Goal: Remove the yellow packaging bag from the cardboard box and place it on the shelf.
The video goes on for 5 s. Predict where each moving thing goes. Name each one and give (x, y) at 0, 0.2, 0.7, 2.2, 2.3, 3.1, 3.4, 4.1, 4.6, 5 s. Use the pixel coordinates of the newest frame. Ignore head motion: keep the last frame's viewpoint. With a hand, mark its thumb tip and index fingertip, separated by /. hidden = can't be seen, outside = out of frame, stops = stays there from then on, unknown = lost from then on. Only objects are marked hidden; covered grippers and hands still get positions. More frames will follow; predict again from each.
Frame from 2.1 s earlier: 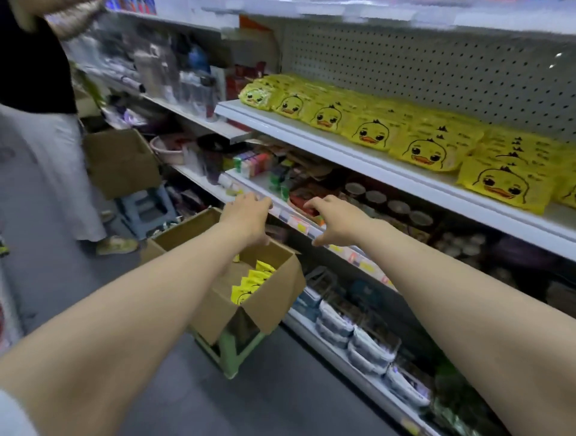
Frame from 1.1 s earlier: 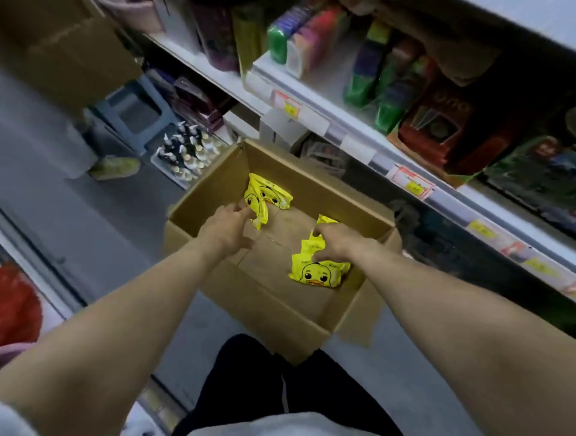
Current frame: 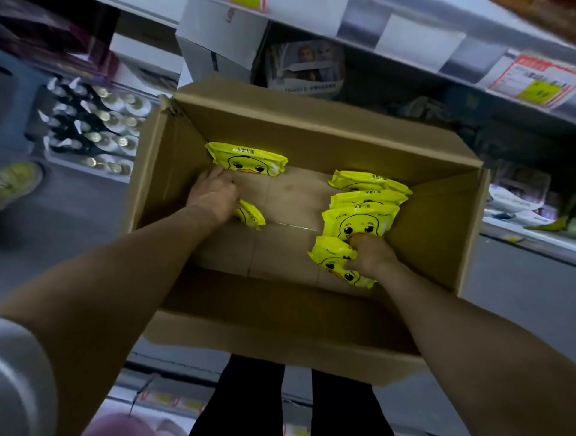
yellow duck wipes pack: (248, 214) (247, 238) (371, 244) hidden hidden hidden hidden hidden hidden hidden
yellow duck wipes pack: (338, 262) (342, 254) (474, 252) hidden hidden hidden hidden hidden hidden hidden
left hand: (239, 201)/(237, 189) (249, 223)/(250, 213) (414, 269)/(357, 222) unknown
right hand: (341, 265)/(349, 246) (344, 254)/(357, 237) (450, 263)/(460, 235) unknown

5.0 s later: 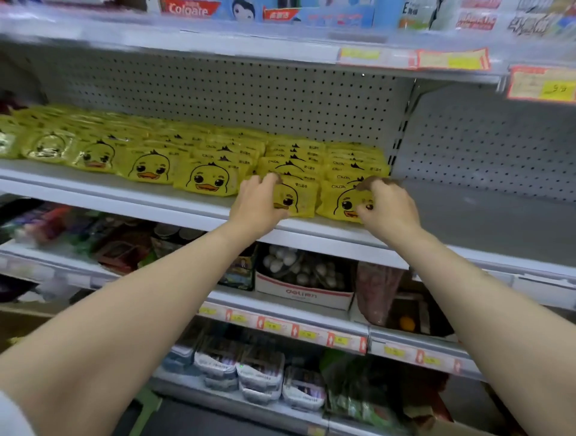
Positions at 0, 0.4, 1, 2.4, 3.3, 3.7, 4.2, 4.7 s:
yellow duck wipes pack: (348, 202) (320, 217) hidden hidden hidden hidden hidden hidden
yellow duck wipes pack: hidden outside outside (30, 344) outside outside outside outside
yellow duck wipes pack: hidden hidden outside (92, 399) (38, 385) (4, 332) outside outside
left hand: (290, 210)/(278, 179) (116, 293)/(113, 247) outside (21, 356)/(32, 334) outside outside outside outside
right hand: (360, 203)/(360, 187) (178, 281)/(182, 243) outside (76, 393)/(101, 370) (19, 381)/(52, 372) outside/(18, 324) outside (0, 162)/(15, 159)

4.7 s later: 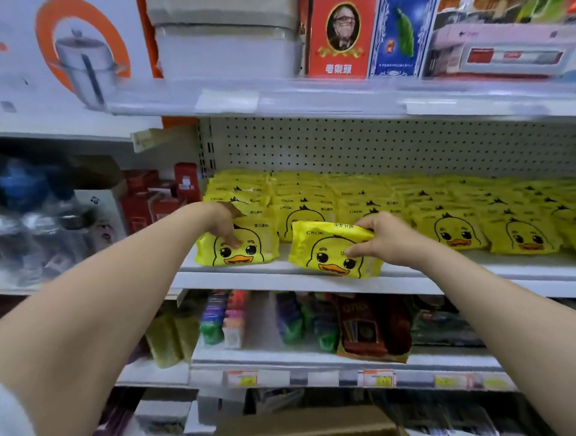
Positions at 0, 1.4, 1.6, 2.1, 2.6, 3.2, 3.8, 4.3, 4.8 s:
yellow duck wipes pack: (238, 242) (223, 228) stops
yellow duck wipes pack: (335, 250) (303, 231) stops
left hand: (242, 244)/(239, 211) (315, 326)/(297, 275) (332, 382)/(310, 322) outside/(331, 417) outside outside outside outside outside
right hand: (342, 256)/(354, 248) (376, 318)/(366, 271) (393, 370)/(379, 319) outside/(384, 433) outside outside outside outside outside

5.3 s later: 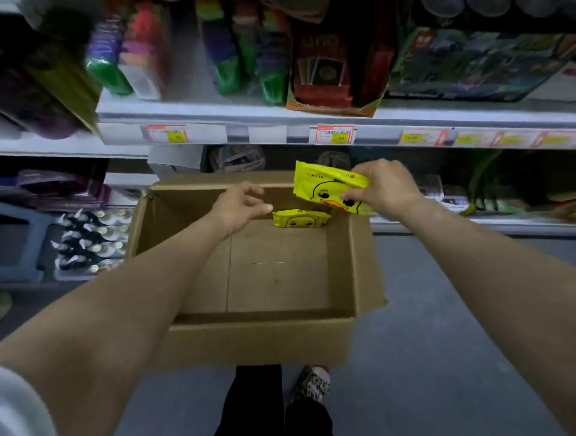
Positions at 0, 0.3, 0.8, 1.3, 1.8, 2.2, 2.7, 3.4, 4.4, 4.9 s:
yellow duck wipes pack: (331, 189) (357, 179) (360, 195) (376, 172) outside outside outside outside outside outside
yellow duck wipes pack: (301, 218) (310, 217) (305, 232) (291, 227) (245, 0) outside outside outside stops
left hand: (272, 209)/(265, 196) (309, 226)/(302, 208) (290, 227)/(291, 226) (299, 224)/(289, 207) (262, 2)/outside outside outside outside outside outside
right hand: (339, 196)/(352, 190) (363, 184)/(375, 182) (368, 202)/(378, 201) (388, 179)/(404, 178) outside outside outside outside outside outside

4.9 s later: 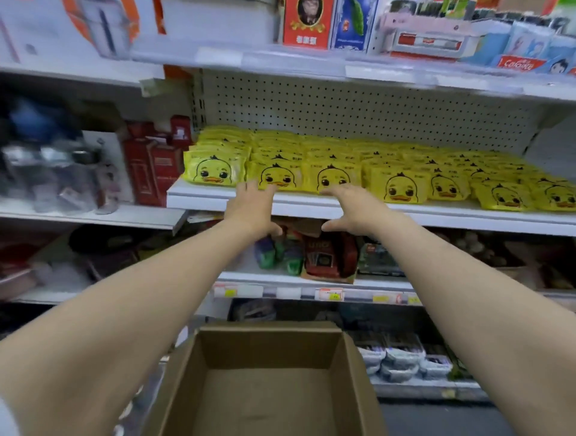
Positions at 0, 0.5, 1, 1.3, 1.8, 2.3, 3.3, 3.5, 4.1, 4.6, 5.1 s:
yellow duck wipes pack: (214, 169) (214, 169) (214, 169) (217, 170) (225, 177) (230, 170) (226, 166) stops
left hand: (282, 232)/(273, 186) (222, 222)/(212, 179) (224, 199)/(210, 164) (213, 185)/(203, 147) (207, 184)/(216, 135) (214, 178)/(217, 128) (212, 177)/(217, 136) (211, 177)/(218, 135) (211, 176)/(218, 135) (212, 176)/(218, 134) (213, 175)/(219, 131)
right hand: (322, 229)/(322, 190) (271, 217)/(270, 177) (263, 201)/(263, 171) (253, 187)/(260, 159) (222, 184)/(226, 137) (229, 177)/(228, 128) stops

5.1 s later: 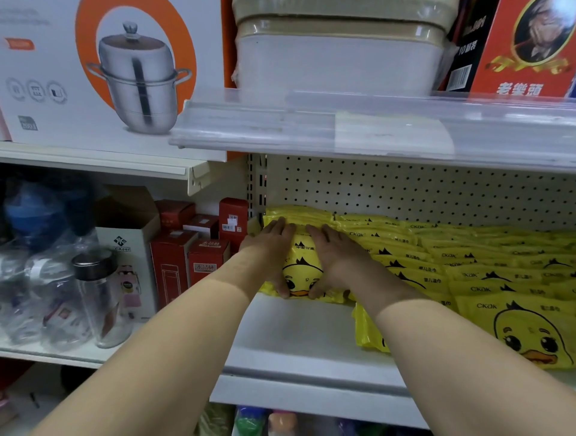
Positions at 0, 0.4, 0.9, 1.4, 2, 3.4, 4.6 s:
yellow duck wipes pack: (301, 275) (302, 273) (302, 274) (305, 282) (305, 282) (305, 282) (305, 289)
left hand: (285, 299)/(293, 222) (284, 295)/(292, 222) (290, 297)/(295, 213) (272, 211)/(265, 215) (283, 209)/(278, 211) (278, 204)/(283, 213) (282, 267)/(279, 259)
right hand: (310, 295)/(310, 222) (309, 293)/(310, 221) (308, 298)/(309, 223) (319, 213)/(322, 206) (313, 221)/(316, 213) (312, 215)/(317, 207) (342, 277)/(341, 268)

